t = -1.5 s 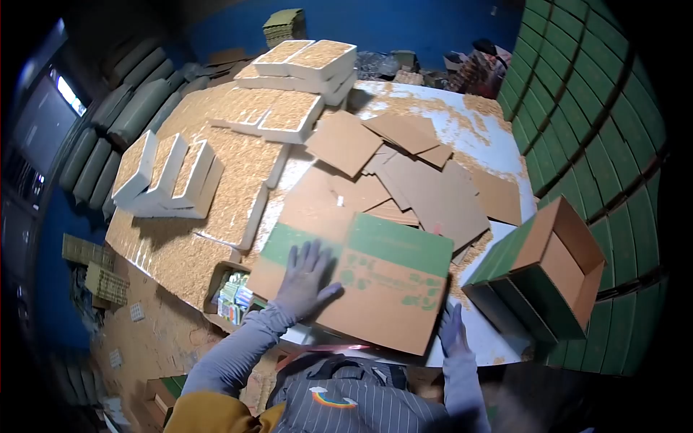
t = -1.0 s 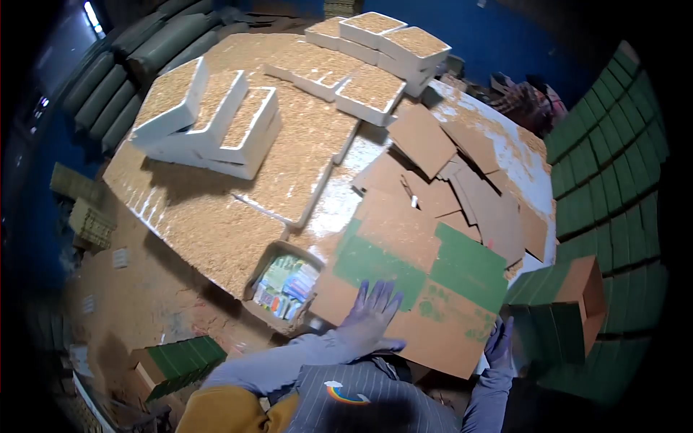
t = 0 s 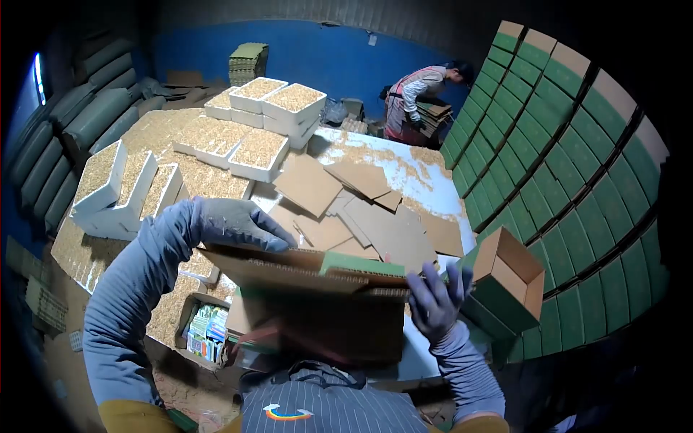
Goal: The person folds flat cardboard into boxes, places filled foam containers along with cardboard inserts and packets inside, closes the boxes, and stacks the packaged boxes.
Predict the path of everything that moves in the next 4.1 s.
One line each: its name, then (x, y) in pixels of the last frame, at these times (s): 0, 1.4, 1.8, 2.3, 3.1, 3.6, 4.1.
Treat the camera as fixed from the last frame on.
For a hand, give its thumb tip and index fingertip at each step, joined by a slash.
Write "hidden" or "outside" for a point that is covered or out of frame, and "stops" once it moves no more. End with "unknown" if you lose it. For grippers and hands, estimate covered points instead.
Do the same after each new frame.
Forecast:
green and brown cardboard box: (319, 298) (344, 306) (331, 310) (336, 318) (314, 313) stops
filled white foam container: (168, 305) (168, 305) (171, 305) (140, 310) (325, 280) (313, 320) (311, 315)
gray and brown cardboard insert sheet: (392, 233) (392, 233) (392, 233) (392, 233) (392, 233) (386, 236) (423, 204)
left hand: (284, 250)/(288, 247) (275, 280)/(270, 273) (149, 328)/(149, 332) (114, 329)/(110, 322) (268, 265)/(275, 265) (270, 302)/(253, 272) (303, 245)/(324, 173)
right hand: (412, 294)/(410, 278) (407, 244)/(401, 251) (399, 252)/(388, 254) (407, 263)/(392, 265) (384, 250)/(374, 247) (416, 249)/(423, 247) (467, 195)/(464, 187)

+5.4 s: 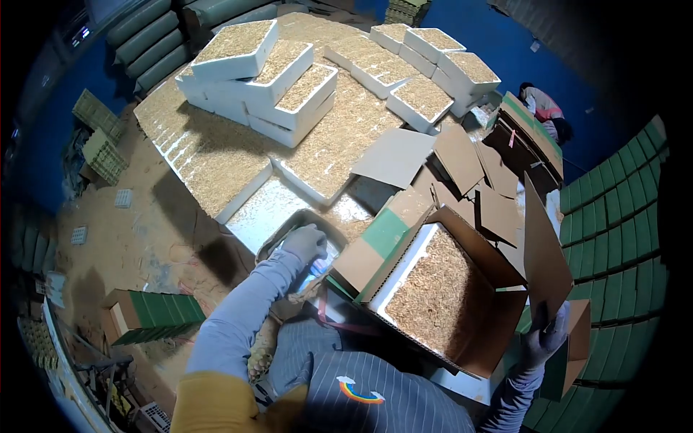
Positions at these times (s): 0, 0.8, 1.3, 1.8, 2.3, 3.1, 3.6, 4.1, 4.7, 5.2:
green and brown cardboard box: (444, 292) (444, 292) (444, 292) (458, 299) (448, 296) outside (583, 346) (586, 339) stops
green and brown cardboard box: (379, 238) (379, 238) (379, 238) (379, 238) (379, 238) (379, 238) (379, 238) (428, 286) (427, 238) (455, 215)
brown cardboard insert sheet: (545, 249) (557, 290) (495, 295) (471, 313) (471, 313) (471, 313) hidden hidden hidden hidden
left hand: (323, 259)/(321, 246) (323, 253)/(320, 247) (437, 264)/(449, 243) (401, 291)/(407, 280) (409, 287)/(399, 261) (558, 335)/(557, 319) (543, 309)/(545, 301) (417, 322)/(423, 280) (399, 289)/(411, 266) (443, 168)/(436, 166)
right hand: (545, 306)/(551, 300) (545, 342)/(552, 329) (493, 341)/(491, 319) (498, 331)/(501, 313) (464, 316)/(462, 305) outside (568, 379)/(564, 366) (475, 330)/(463, 320) (535, 339)/(541, 321) (503, 286)/(517, 267)

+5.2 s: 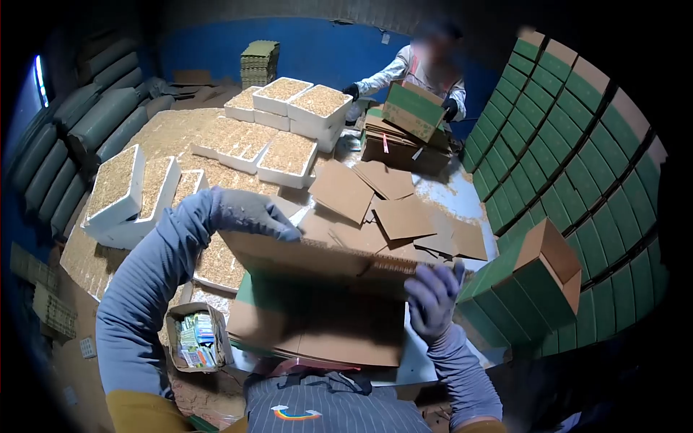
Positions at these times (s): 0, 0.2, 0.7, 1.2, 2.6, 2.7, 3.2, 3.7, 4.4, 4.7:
green and brown cardboard box: (330, 271) (327, 273) (338, 310) (351, 322) (316, 287) (317, 284) (343, 372) (329, 316) stops
filled white foam container: (115, 186) (115, 186) (115, 186) (115, 186) (142, 181) (203, 179) (329, 292) (332, 317) stops
gray and brown cardboard insert sheet: (267, 222) (267, 222) (267, 222) (267, 222) (267, 222) (267, 222) (267, 222) (267, 222) (329, 172) (423, 197)
left hand: (295, 244)/(295, 239) (312, 240)/(307, 230) (331, 313)/(368, 292) (321, 369)/(331, 312) (108, 202)/(121, 209) (145, 202)/(161, 197) (270, 289)/(259, 264) (286, 310)/(262, 287) (210, 332)/(201, 325) (212, 328)/(204, 324)
right hand: (408, 300)/(409, 282) (415, 258)/(416, 251) (339, 344)/(346, 338) (403, 301)/(405, 276) (390, 256)/(385, 258) (387, 257)/(382, 258) (389, 267)/(385, 266) (364, 247)/(359, 248) (374, 191)/(362, 172) (455, 254)/(470, 225)

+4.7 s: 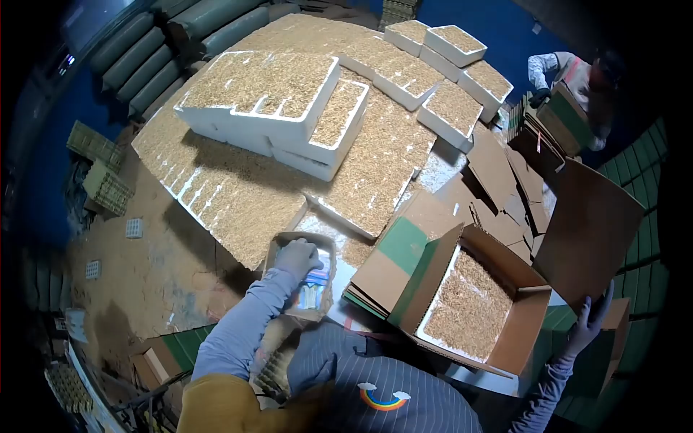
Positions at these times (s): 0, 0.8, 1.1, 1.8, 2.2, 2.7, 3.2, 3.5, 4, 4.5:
green and brown cardboard box: (471, 301) (471, 301) (479, 302) (478, 292) (534, 341) hidden (631, 347) (632, 336) stops
green and brown cardboard box: (401, 249) (401, 249) (401, 249) (401, 249) (401, 249) (401, 249) (401, 249) (388, 269) (440, 289) (448, 301)
gray and brown cardboard insert sheet: (587, 233) (471, 276) (461, 302) (446, 311) (446, 311) (446, 311) (446, 311) hidden hidden hidden
left hand: (321, 267)/(313, 260) (460, 295)/(469, 283) (437, 306)/(434, 304) (452, 295)/(419, 259) (503, 309)/(495, 276) (593, 324)/(598, 308) (593, 308)/(595, 298) (506, 316)/(518, 291) (462, 335)/(471, 316) (522, 293)/(512, 278)
right hand: (592, 299)/(610, 282) (518, 354)/(514, 345) (487, 367)/(474, 354) (490, 325)/(486, 319) (508, 371)/(508, 356) unknown

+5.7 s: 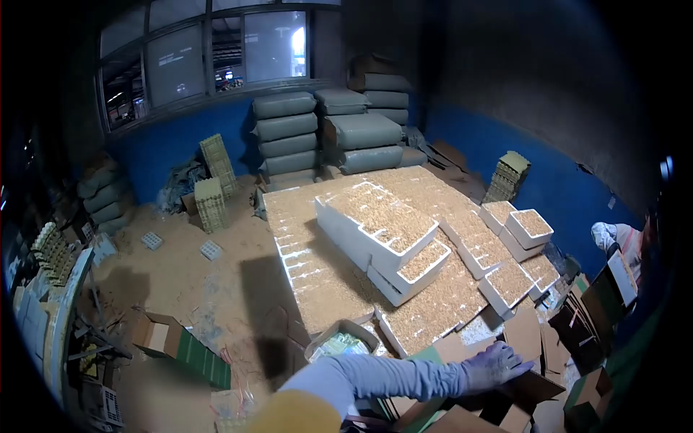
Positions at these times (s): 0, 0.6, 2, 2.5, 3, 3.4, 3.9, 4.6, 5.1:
green and brown cardboard box: (487, 411) (461, 421) outside (454, 418) (454, 418) (454, 418) (454, 418) (454, 418) (465, 416)
filled white foam container: (403, 232) (403, 232) (501, 406) (448, 422) (445, 419) (445, 419) (445, 419) (445, 419) hidden
brown cardboard insert sheet: hidden hidden (545, 373) (545, 373) (525, 375) (544, 400) (532, 424) (506, 398) (469, 417)
small colorful packet: hidden hidden hidden hidden hidden (359, 347) (356, 348) (451, 408) hidden
left hand: (497, 398)/(526, 365) (439, 359)/(432, 344) (499, 374)/(486, 372) (444, 391)/(453, 363) (449, 372)/(454, 351) (357, 354)/(359, 346) (355, 356)/(355, 349) (446, 394)/(453, 386) (432, 408)/(441, 405)
right hand: outside/(530, 429) (525, 420)/(519, 422) (523, 412)/(518, 409) (515, 412)/(518, 406) (512, 389)/(515, 384) (566, 406)/(566, 407) outside (471, 414)/(477, 415) (498, 432)/(503, 424)

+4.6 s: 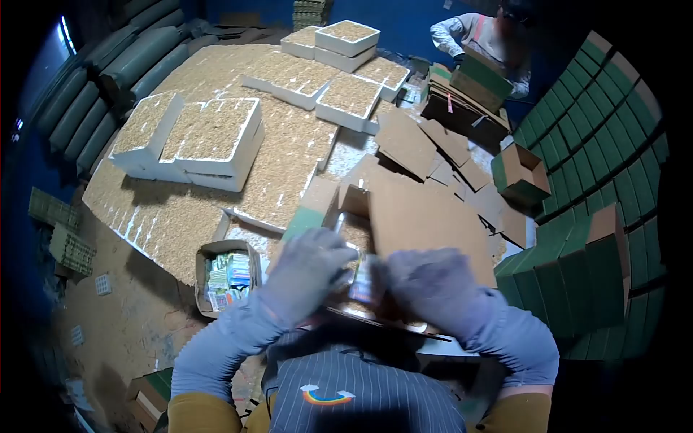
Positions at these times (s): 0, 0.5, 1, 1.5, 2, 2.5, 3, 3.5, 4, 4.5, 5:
green and brown cardboard box: (379, 281) (394, 266) (382, 270) (496, 327) hidden (634, 248) stops
green and brown cardboard box: (309, 216) (309, 216) (309, 216) (309, 216) (309, 216) (309, 216) (399, 270) (396, 285) (416, 270) (421, 262) (401, 257)
brown cardboard insert sheet: (428, 233) (399, 272) (399, 272) (399, 272) (399, 272) hidden hidden hidden hidden hidden hidden
left hand: (343, 268)/(344, 254) (349, 283)/(356, 272) (347, 268)/(327, 240) (480, 259)/(473, 223) (576, 255)/(578, 253) (525, 266)/(535, 238) (405, 340)/(420, 292) (372, 248)/(375, 234) (422, 276)/(457, 249) (426, 250)/(443, 194) (337, 220)/(335, 218)
right hand: (396, 278)/(404, 275) (452, 284)/(449, 267) (421, 278)/(415, 271) (499, 373)/(493, 358) unknown

